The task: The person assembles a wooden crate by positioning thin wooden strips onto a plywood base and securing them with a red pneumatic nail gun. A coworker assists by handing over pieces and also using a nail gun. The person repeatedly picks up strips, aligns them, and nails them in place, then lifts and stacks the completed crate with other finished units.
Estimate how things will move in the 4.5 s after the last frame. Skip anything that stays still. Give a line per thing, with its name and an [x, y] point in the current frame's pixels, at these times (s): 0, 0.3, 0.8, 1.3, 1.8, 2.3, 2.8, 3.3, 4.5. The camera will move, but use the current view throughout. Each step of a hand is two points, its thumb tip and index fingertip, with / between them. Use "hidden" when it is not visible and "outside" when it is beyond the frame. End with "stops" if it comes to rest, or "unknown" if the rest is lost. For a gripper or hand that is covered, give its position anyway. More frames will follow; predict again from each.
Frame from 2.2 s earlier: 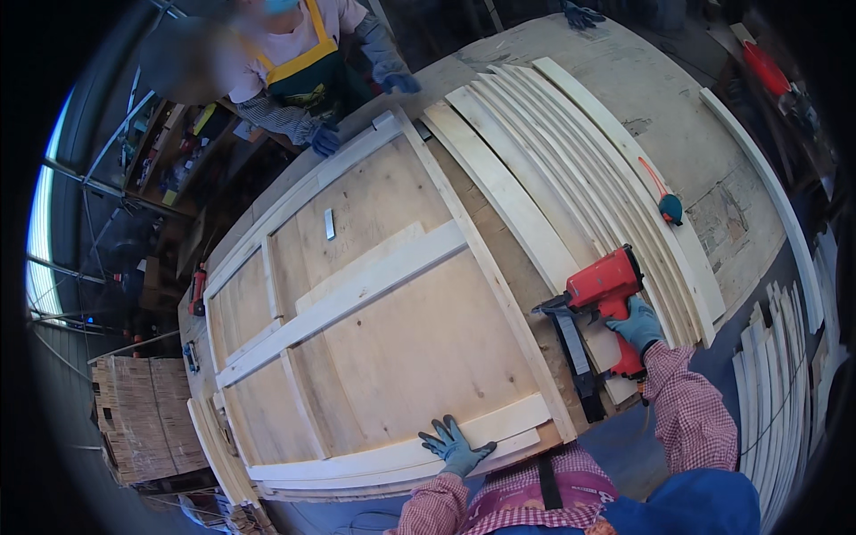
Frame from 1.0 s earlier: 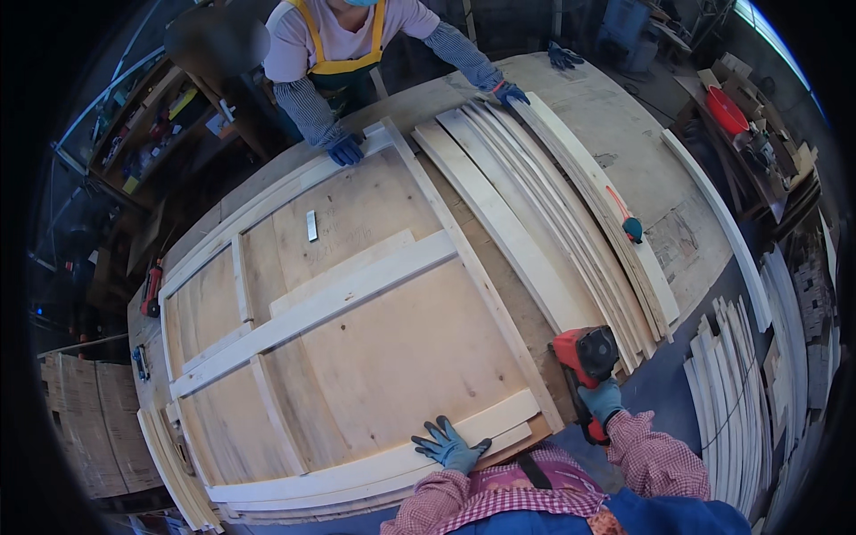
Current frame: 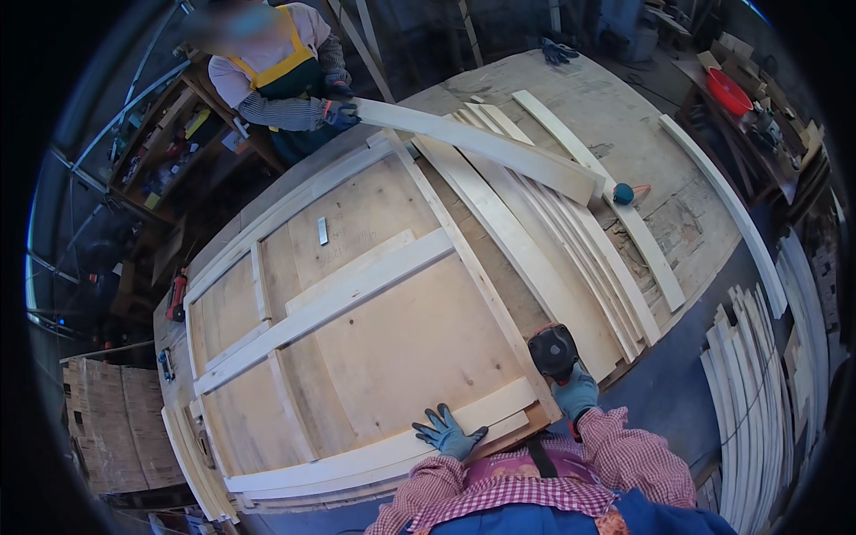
red pneumatic nail gun: [555, 358] [561, 348] [580, 338] [590, 346] [588, 344] [578, 348] [582, 352] [579, 333] [574, 357]
thin pale wooden strip: [484, 144] [484, 144] [484, 144] [484, 144] [495, 307] [519, 316] [429, 275] [405, 273] [461, 260]
left hand: [485, 430]/[439, 407] [463, 428]/[433, 407] [443, 434]/[418, 420] [459, 421]/[447, 412] [492, 397]/[481, 392] [504, 397]/[486, 395] [523, 420]/[492, 387] [517, 398]/[486, 372] [481, 344]/[459, 337]
right hand: [555, 381]/[564, 363] [559, 378]/[566, 360] [577, 362]/[589, 353] [582, 369]/[595, 358] [585, 368]/[598, 356] [574, 376]/[581, 370] [576, 376]/[587, 366] [573, 364]/[584, 353] [569, 380]/[575, 374]

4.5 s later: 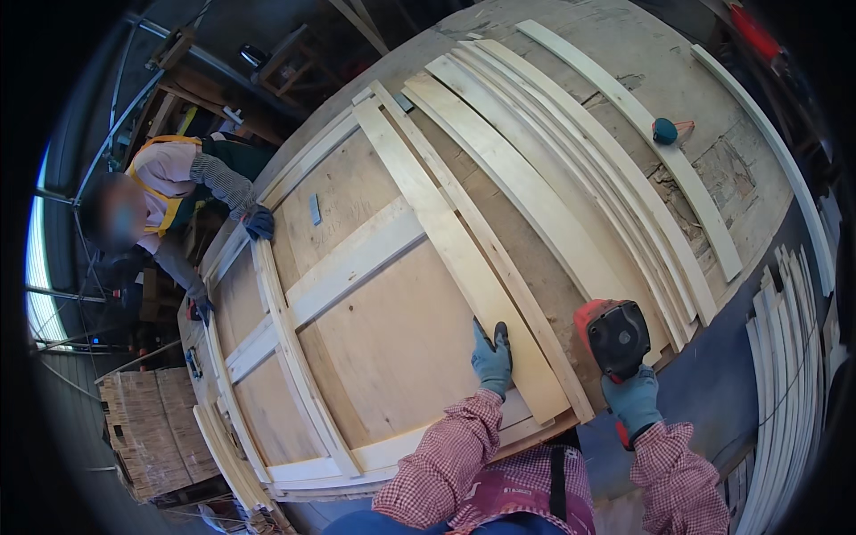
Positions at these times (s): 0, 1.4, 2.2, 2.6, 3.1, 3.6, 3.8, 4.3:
red pneumatic nail gun: [613, 345] [607, 319] [625, 338] [635, 372] [616, 392] [605, 396] [614, 401] [507, 469]
thin pale wooden strip: [448, 238] [483, 292] [511, 313] [518, 306] [512, 299] [459, 212] stops
left hand: [501, 327]/[476, 318] [533, 406]/[510, 375] [531, 382]/[512, 368] [536, 382]/[515, 369] [538, 385]/[517, 370] [521, 388]/[521, 366] [523, 388]/[525, 364] [385, 463]/[360, 448]
right hand: [605, 374]/[613, 366] [600, 365]/[607, 345] [610, 356]/[613, 349] [641, 396]/[639, 400] [628, 433]/[633, 440] [615, 436]/[625, 442] [623, 437]/[628, 442] [517, 501]/[520, 506]

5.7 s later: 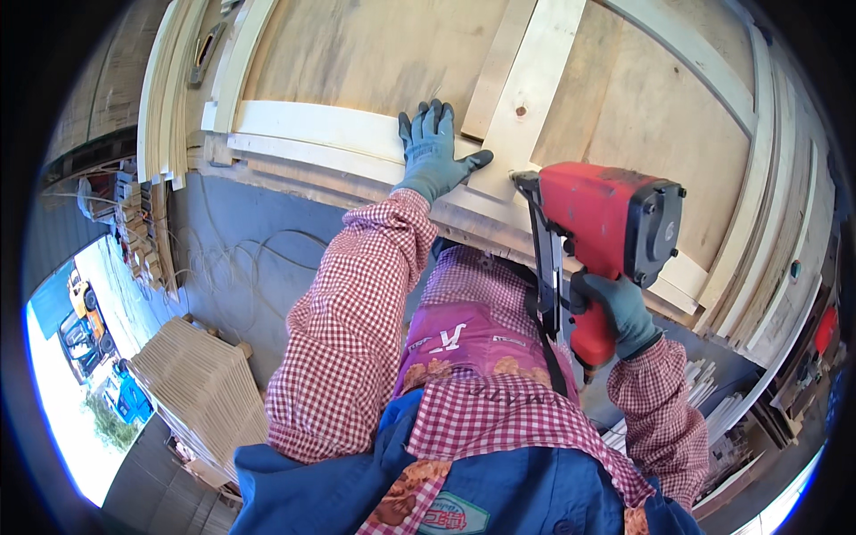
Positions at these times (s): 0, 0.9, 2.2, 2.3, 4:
red pneumatic nail gun: [599, 230] [567, 252] [252, 116] [253, 116] [353, 308]
left hand: [488, 158]/[445, 104] [457, 164]/[464, 128] [247, 128]/[237, 91] [247, 127]/[237, 91] [236, 133]/[225, 96]
right hand: [579, 281]/[576, 292] [536, 301]/[534, 311] [238, 158]/[245, 154] [238, 160]/[245, 156] [327, 333]/[354, 332]

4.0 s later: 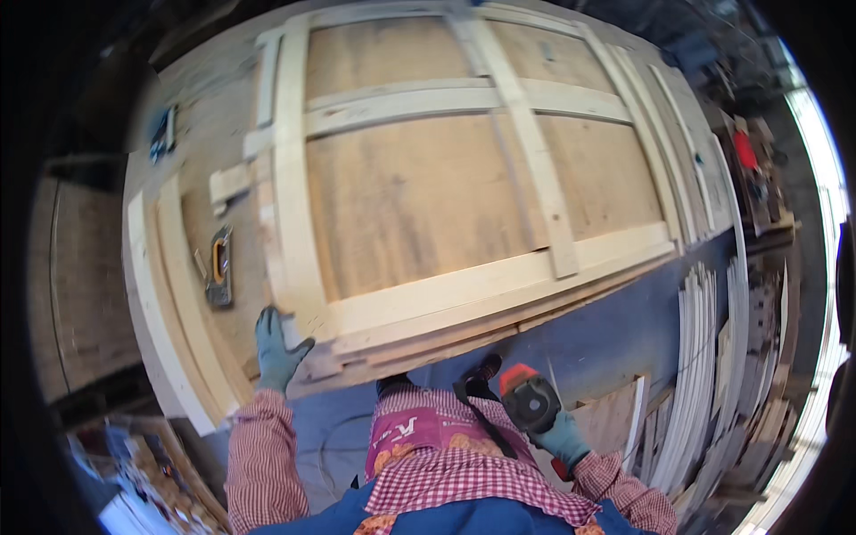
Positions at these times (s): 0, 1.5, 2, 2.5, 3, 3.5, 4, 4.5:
red pneumatic nail gun: [531, 404] [702, 223] [674, 115] [670, 119] [665, 121] [701, 277] [679, 287] [641, 199]
left hand: [309, 345]/[277, 311] [594, 124]/[584, 94] [603, 126]/[594, 96] [605, 127]/[596, 98] [603, 127]/[594, 98] [607, 163]/[595, 132] [471, 183]/[450, 166] [435, 126]/[401, 99]
right hand: [530, 431]/[540, 418] [702, 238]/[701, 237] [678, 130]/[678, 134] [672, 132]/[670, 135] [671, 139]/[669, 138] [705, 298]/[706, 300] [680, 313]/[684, 318] [647, 233]/[648, 235]

